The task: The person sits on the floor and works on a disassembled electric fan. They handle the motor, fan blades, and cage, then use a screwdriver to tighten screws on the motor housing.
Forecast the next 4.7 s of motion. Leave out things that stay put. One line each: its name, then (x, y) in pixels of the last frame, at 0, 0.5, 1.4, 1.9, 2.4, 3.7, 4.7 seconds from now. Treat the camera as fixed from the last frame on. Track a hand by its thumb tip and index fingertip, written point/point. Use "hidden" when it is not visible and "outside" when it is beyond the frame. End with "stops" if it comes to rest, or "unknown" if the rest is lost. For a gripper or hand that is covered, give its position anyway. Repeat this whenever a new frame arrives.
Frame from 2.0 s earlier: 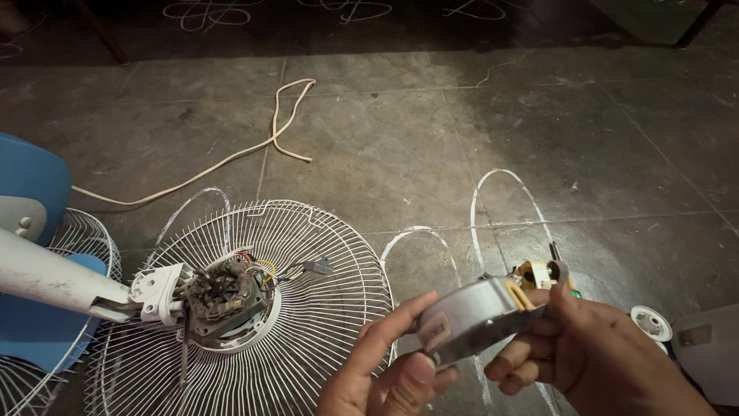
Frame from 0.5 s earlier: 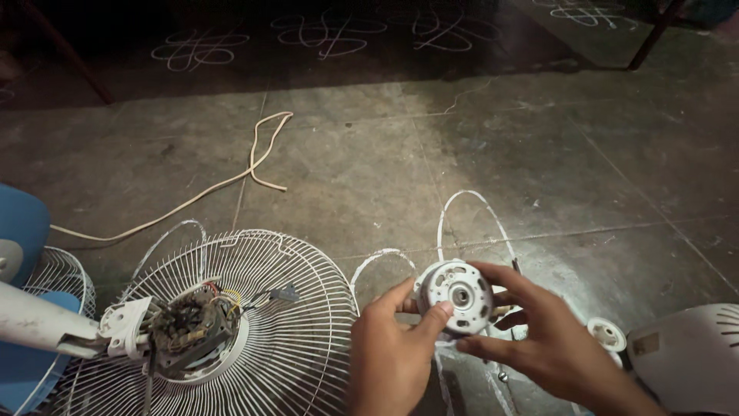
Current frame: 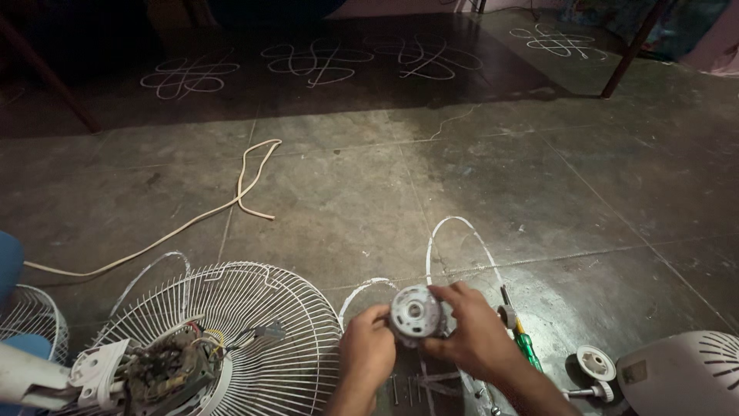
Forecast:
round silver motor end cap: (416, 314) (395, 326) (390, 322) stops
left hand: (381, 332)/(389, 310) (376, 338)/(374, 317) (123, 398)/(116, 412) outside outside/(122, 414) outside outside
right hand: (425, 350)/(431, 283) (399, 361)/(408, 301) (402, 330)/(419, 288) (379, 339)/(392, 312) (418, 354)/(412, 343) (470, 369)/(410, 380) (726, 415)/(527, 317)

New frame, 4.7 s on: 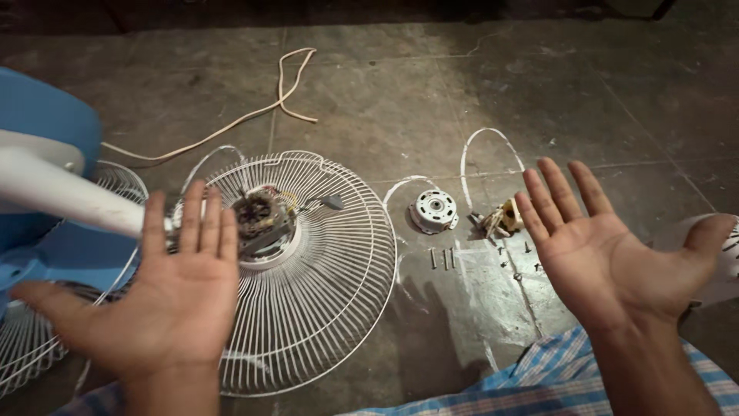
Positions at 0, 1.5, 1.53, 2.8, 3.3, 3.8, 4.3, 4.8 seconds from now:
blue fan base with white neck: (29, 173) (29, 173) (29, 173) (29, 173) (29, 173) (29, 173) (29, 173) outside
left hand: (14, 294)/(160, 196) (73, 268)/(200, 192) (74, 268)/(200, 192) outside/(80, 210) outside outside (20, 209)/(23, 245) (45, 179)/(64, 184)
right hand: (731, 226)/(576, 170) (716, 228)/(585, 181) (713, 227)/(585, 180) (581, 197)/(556, 176) (531, 226)/(527, 206) (523, 251)/(523, 239) (487, 252)/(496, 243) (489, 242)/(494, 241)

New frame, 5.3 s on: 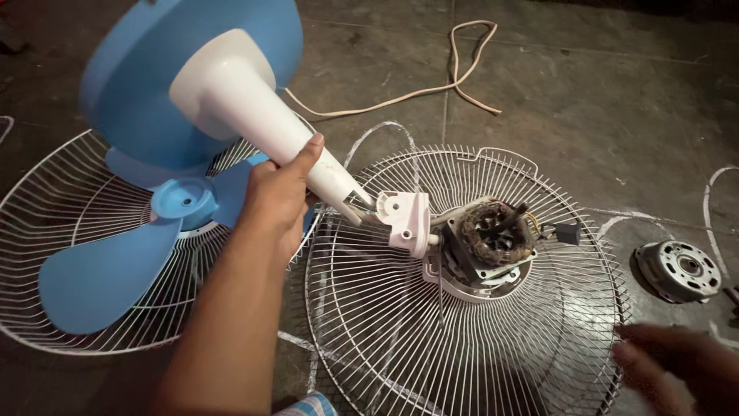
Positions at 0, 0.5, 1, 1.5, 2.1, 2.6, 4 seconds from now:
blue fan base with white neck: (223, 87) (201, 106) stops
blue three-blade fan propeller: (184, 200) (184, 200) (175, 204) (169, 225) (161, 235) stops
white wire front fan cage: (173, 231) (173, 231) (166, 230) (166, 251) (163, 260) stops
left hand: (316, 139)/(319, 147) (205, 195)/(182, 174) (176, 299)/(122, 219) (168, 328)/(115, 251) (193, 300)/(90, 228) (446, 278)/(380, 168) (401, 300)/(356, 177)
right hand: (626, 350)/(634, 341) (269, 375)/(270, 335) (169, 295)/(207, 209) (230, 291)/(249, 231) (268, 331)/(279, 275) (548, 308)/(602, 248) (567, 293)/(598, 230)

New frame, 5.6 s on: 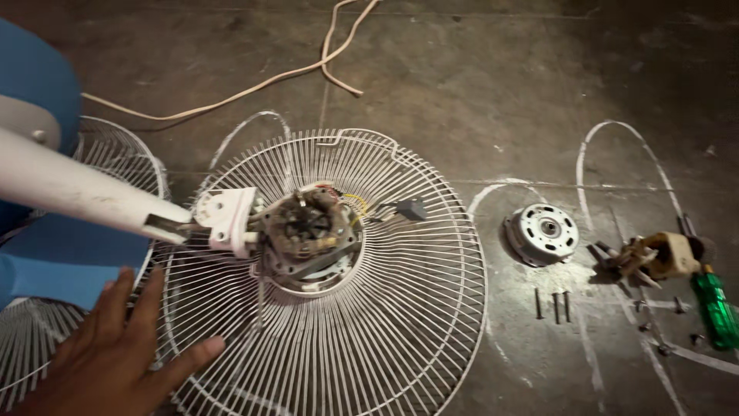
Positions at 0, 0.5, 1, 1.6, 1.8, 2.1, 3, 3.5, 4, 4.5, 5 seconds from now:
left hand: (193, 385)/(227, 343) (224, 358)/(224, 288) (358, 294)/(278, 204) (495, 297)/(449, 215) (484, 283)/(436, 212) (472, 287)/(430, 217) (436, 284)/(403, 223) (406, 285)/(380, 229) (478, 276)/(443, 210) (528, 242)/(477, 167) (553, 235)/(481, 164)

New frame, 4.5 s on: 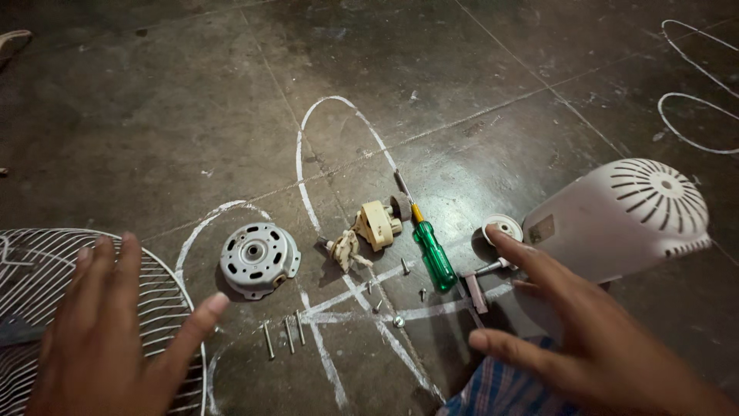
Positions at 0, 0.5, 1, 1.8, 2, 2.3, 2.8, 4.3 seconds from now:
left hand: (214, 301)/(118, 245) (195, 305)/(93, 250) (170, 395)/(74, 326) outside outside unknown
right hand: (479, 337)/(492, 239) (488, 330)/(503, 240) (482, 334)/(508, 248) (497, 323)/(507, 250) (542, 259)/(498, 228) outside/(425, 201) (636, 274)/(415, 200) outside

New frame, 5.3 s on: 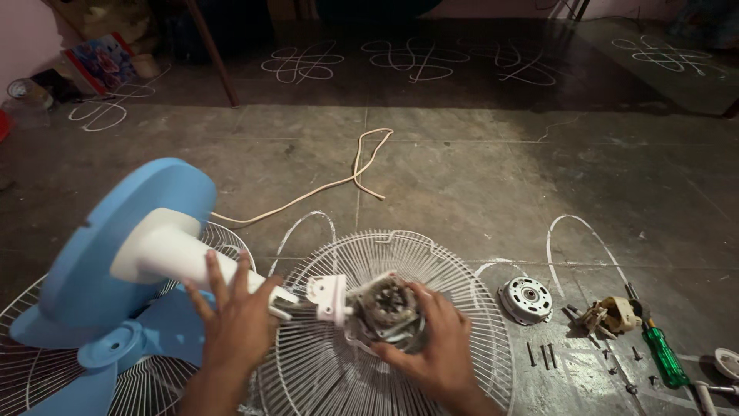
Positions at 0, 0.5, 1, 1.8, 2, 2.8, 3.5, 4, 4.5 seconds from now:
left hand: (269, 320)/(279, 277) (398, 362)/(370, 279) (388, 359)/(379, 281) (364, 368)/(356, 285) (388, 368)/(367, 291) (380, 373)/(366, 290) (391, 349)/(372, 290) (395, 347)/(374, 295) (389, 349)/(376, 289)
right hand: (377, 351)/(411, 282) (393, 370)/(425, 284) (380, 379)/(436, 284) (383, 377)/(436, 290) (412, 362)/(436, 302) (426, 346)/(436, 321) (429, 353)/(436, 331) (429, 353)/(437, 330) (432, 354)/(439, 338)

